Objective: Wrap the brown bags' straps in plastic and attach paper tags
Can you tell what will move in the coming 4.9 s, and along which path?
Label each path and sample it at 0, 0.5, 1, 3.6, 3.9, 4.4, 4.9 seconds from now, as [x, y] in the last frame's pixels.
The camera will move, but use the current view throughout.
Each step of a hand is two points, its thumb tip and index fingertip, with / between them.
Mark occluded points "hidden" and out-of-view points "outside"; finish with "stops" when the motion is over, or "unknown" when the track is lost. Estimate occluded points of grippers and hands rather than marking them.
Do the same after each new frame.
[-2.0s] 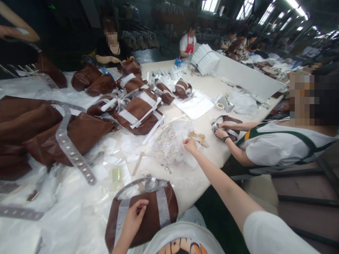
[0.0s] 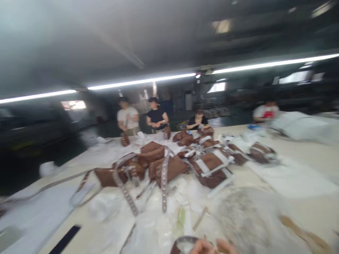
small brown handbag with white wrapping: [183, 248] [183, 248] [183, 248] [183, 248] [183, 248] [183, 248] outside
brown paper tag with string: hidden hidden [227, 233] hidden outside outside hidden

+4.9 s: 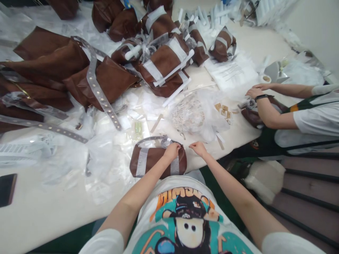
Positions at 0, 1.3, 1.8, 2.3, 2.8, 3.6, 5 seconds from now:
brown paper tag with string: hidden [190, 152] [191, 157] [191, 158] [192, 156] [187, 146] [184, 141]
left hand: [180, 147]/[182, 148] [177, 144]/[179, 145] [178, 147]/[180, 148] [179, 147]/[180, 149] [179, 148]/[180, 149] [178, 145]/[178, 147] [177, 140]/[173, 140]
right hand: [189, 146]/[190, 149] [183, 145]/[187, 143] [183, 147]/[188, 147] [182, 147]/[186, 149] [185, 149]/[184, 151] [188, 142]/[186, 144] [184, 143]/[186, 144]

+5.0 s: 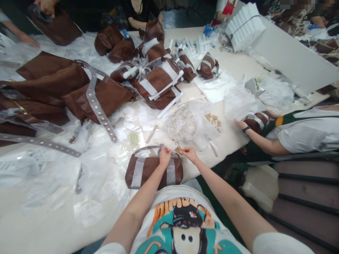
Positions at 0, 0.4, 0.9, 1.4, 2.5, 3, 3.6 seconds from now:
left hand: [173, 150]/[168, 149] [172, 151]/[168, 150] [171, 151]/[168, 151] [173, 151]/[168, 151] [171, 157]/[169, 154] [172, 153]/[173, 153] [174, 154]/[174, 152]
right hand: [180, 152]/[182, 153] [180, 152]/[182, 153] [179, 152]/[178, 149] [178, 153]/[175, 151] [173, 153]/[172, 152] [172, 152]/[173, 154] [174, 148]/[173, 150]

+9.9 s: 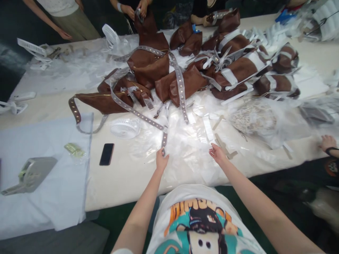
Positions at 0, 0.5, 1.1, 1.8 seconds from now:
long white wrapping strip: [209, 130] [209, 127] [210, 131] [203, 147]
left hand: [169, 155]/[164, 148] [166, 154]/[164, 149] [179, 152]/[176, 149] [197, 121]/[198, 117]
right hand: [210, 143]/[210, 145] [210, 140]/[211, 138] [208, 135]/[210, 134] [213, 169]/[205, 163]

